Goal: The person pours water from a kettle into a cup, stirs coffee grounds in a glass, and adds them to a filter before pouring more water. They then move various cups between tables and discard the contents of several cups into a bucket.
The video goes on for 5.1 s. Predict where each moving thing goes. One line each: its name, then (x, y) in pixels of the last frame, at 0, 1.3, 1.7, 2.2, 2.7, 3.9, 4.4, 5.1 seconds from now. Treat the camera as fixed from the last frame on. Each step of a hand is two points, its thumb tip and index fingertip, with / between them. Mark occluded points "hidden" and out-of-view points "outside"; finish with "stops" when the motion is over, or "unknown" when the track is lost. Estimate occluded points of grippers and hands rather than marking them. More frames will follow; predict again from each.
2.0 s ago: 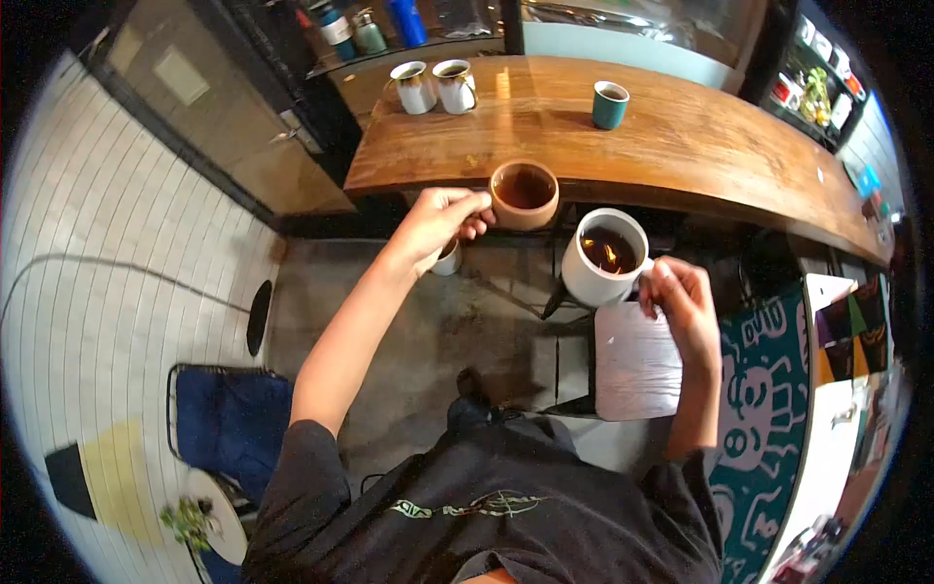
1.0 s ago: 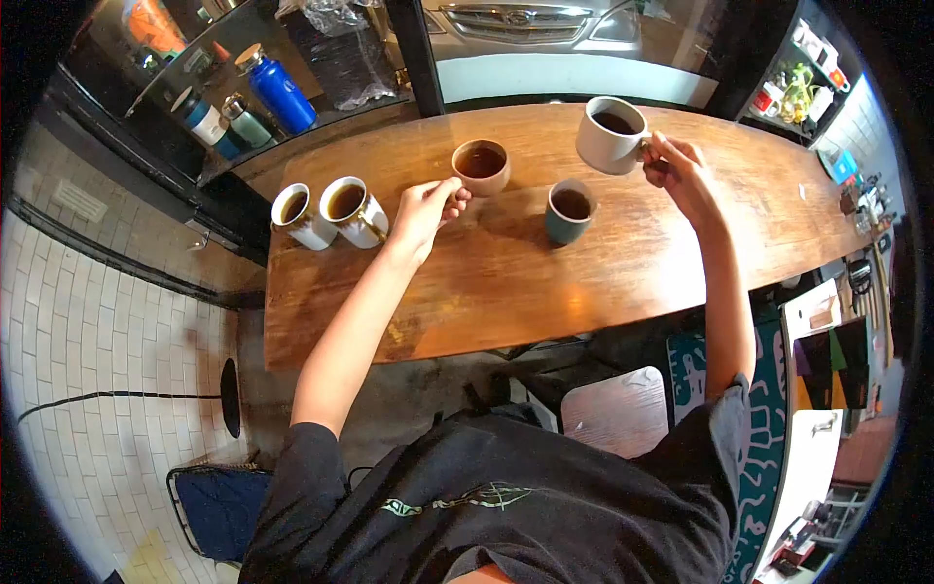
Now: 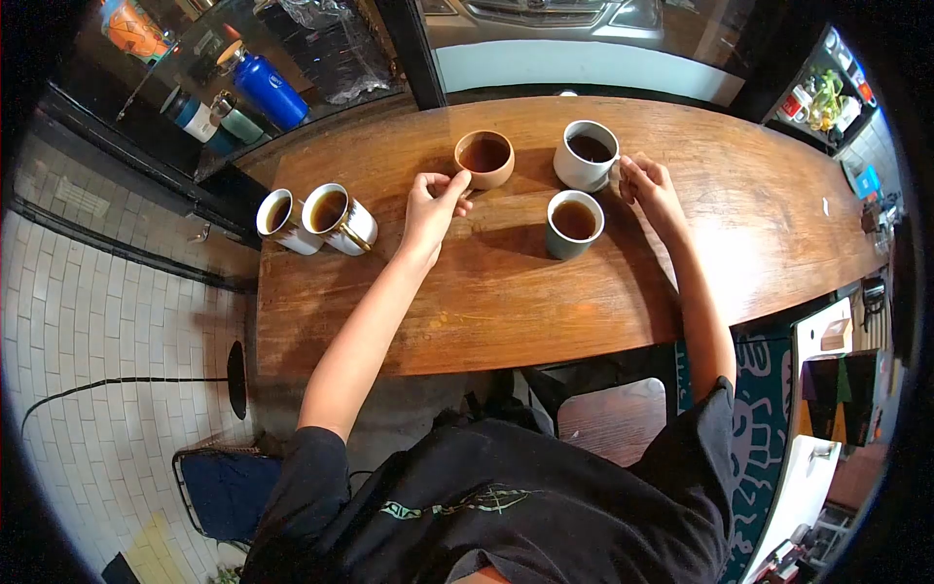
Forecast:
white mug with gold handle: hidden hidden hidden (825, 457) (825, 457) (826, 468) (803, 523) outside
left hand: (465, 171)/(457, 183) outside outside outside (757, 565)/(748, 568) (786, 544)/(779, 548) (762, 566)/(756, 566) outside
right hand: (624, 159)/(623, 179) outside outside outside (779, 548)/(787, 540) (819, 473)/(830, 463) (791, 535)/(809, 515) outside

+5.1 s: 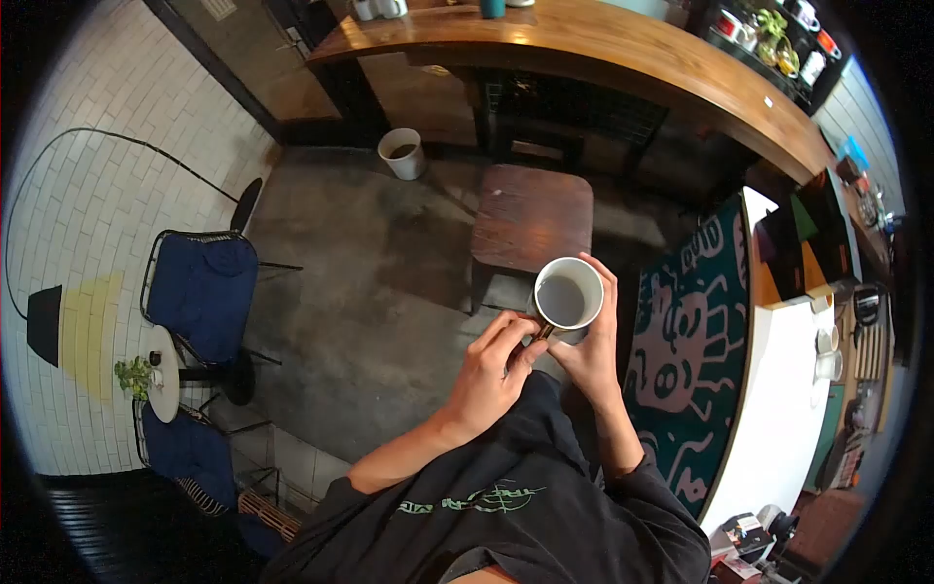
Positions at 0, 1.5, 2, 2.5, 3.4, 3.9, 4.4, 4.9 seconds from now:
white mug with gold handle: (566, 296) outside outside outside outside stops
left hand: (547, 348)/(540, 336) outside outside outside outside (345, 6)/(350, 8) (347, 2)/(349, 8) (337, 3)/(343, 5)
right hand: (546, 327)/(580, 266) outside outside outside outside (405, 1)/outside (383, 6)/outside (376, 6)/outside

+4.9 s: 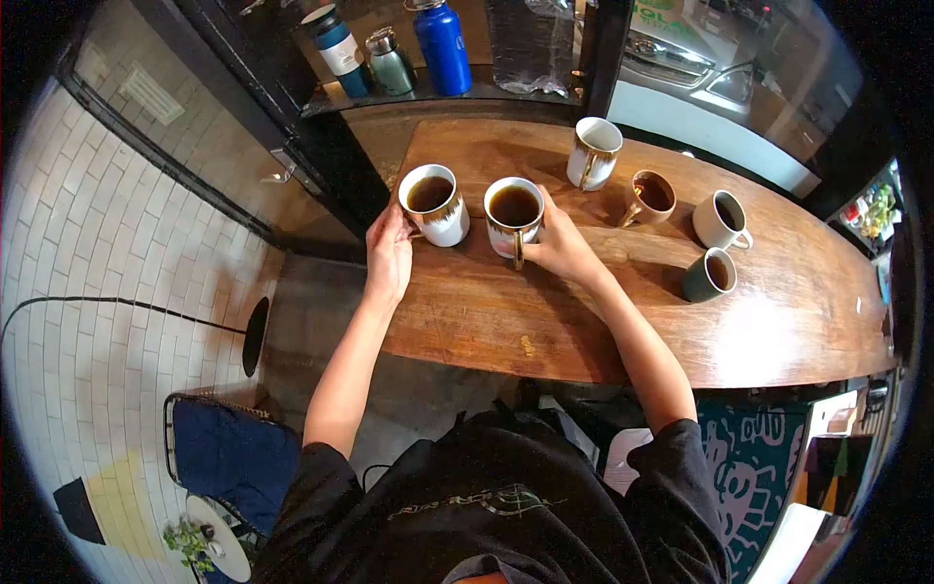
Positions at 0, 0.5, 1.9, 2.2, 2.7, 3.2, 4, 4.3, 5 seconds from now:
white mug with gold handle: (433, 204) (376, 252) (286, 313) (319, 306) (365, 299) (401, 290) (426, 284) (423, 281) (389, 288)
white mug with gold handle: (514, 218) (478, 247) (366, 324) (404, 314) (440, 306) (451, 300) (446, 318) (435, 334) (408, 347)
left hand: (394, 205)/(409, 213) (329, 255)/(350, 257) (269, 315)/(278, 321) (304, 303)/(309, 313) (354, 299)/(350, 308) (391, 292)/(391, 299) (429, 285)/(427, 283) (430, 288)/(430, 285) (384, 288)/(378, 294)
right hand: (501, 247)/(514, 192) (459, 284)/(481, 225) (354, 335)/(366, 311) (392, 322)/(406, 303) (435, 314)/(447, 295) (445, 304)/(458, 289) (433, 316)/(452, 313) (426, 326)/(437, 331) (400, 339)/(413, 340)

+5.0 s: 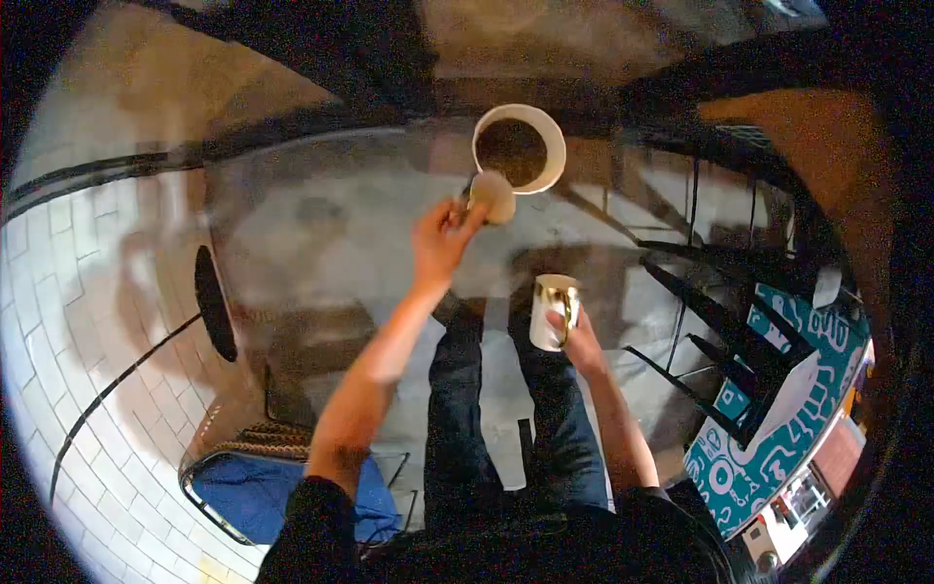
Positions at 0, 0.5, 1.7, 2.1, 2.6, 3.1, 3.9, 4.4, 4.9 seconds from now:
white mug with gold handle: (490, 199) (503, 537) (729, 577) (780, 526) (826, 472) (848, 423) (850, 410) stops
white mug with gold handle: (555, 311) (610, 528) outside (748, 547) (807, 498) (845, 430) (848, 412) stops
left hand: (487, 206)/(471, 222) (483, 551)/(453, 556) outside/(733, 576) (785, 531)/(783, 527) (830, 474)/(826, 475) (850, 424)/(845, 428) (851, 415)/(848, 412) (834, 458)/(830, 458) (817, 491)/(812, 493)
right hand: (547, 307)/(550, 289) (596, 570)/(630, 484) outside (745, 551)/(749, 546) (808, 498)/(809, 496) (845, 431)/(846, 429) (845, 415)/(850, 413) (844, 458)/(842, 457) (819, 488)/(817, 487)

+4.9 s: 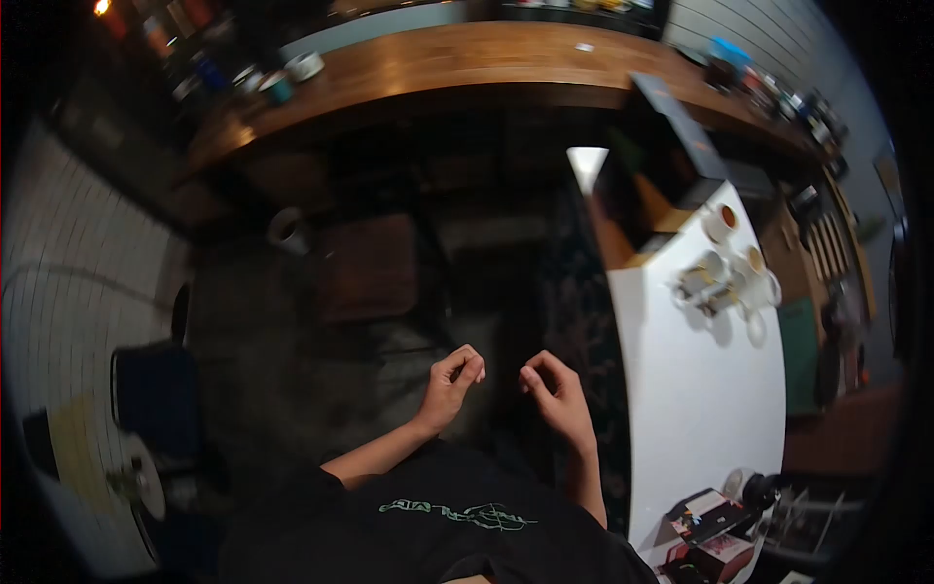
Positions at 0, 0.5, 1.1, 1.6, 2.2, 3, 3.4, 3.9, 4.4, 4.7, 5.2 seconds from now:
teal cup: (277, 88) (277, 88) (277, 88) (278, 90) (215, 120) (189, 233) (255, 234) (284, 228) (283, 218) (267, 214) (200, 227)
left hand: (482, 360)/(478, 379) (206, 410)/(216, 422) (164, 287)/(168, 294) (169, 235)/(170, 241) (160, 239)/(162, 244) (163, 263)/(165, 269) (203, 267)/(204, 271) (212, 279)/(213, 281) (208, 277)/(210, 279) (200, 279)/(202, 281) (164, 271)/(166, 275)
right hand: (523, 370)/(528, 378) (222, 372)/(228, 374) (244, 128)/(265, 108) (268, 99)/(287, 76) (207, 131)/(219, 111) (185, 242)/(191, 228) (251, 241)/(257, 231) (281, 235)/(287, 222) (285, 217)/(283, 210) (268, 217)/(268, 207) (192, 235)/(207, 221)

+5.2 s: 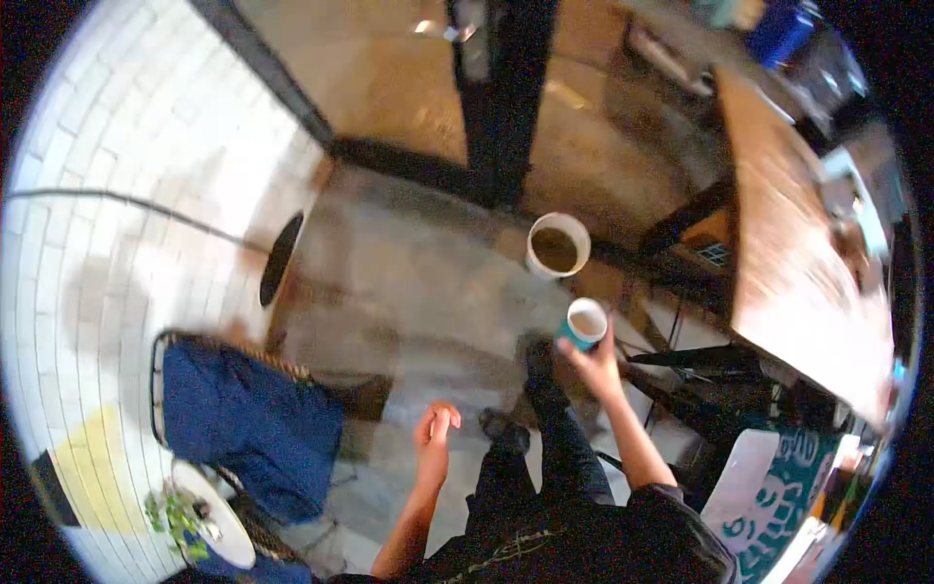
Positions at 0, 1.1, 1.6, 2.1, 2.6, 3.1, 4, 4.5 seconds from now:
teal cup: (584, 324) hidden hidden hidden hidden (833, 507) (830, 507) hidden
left hand: (447, 410)/(454, 423) outside outside unknown

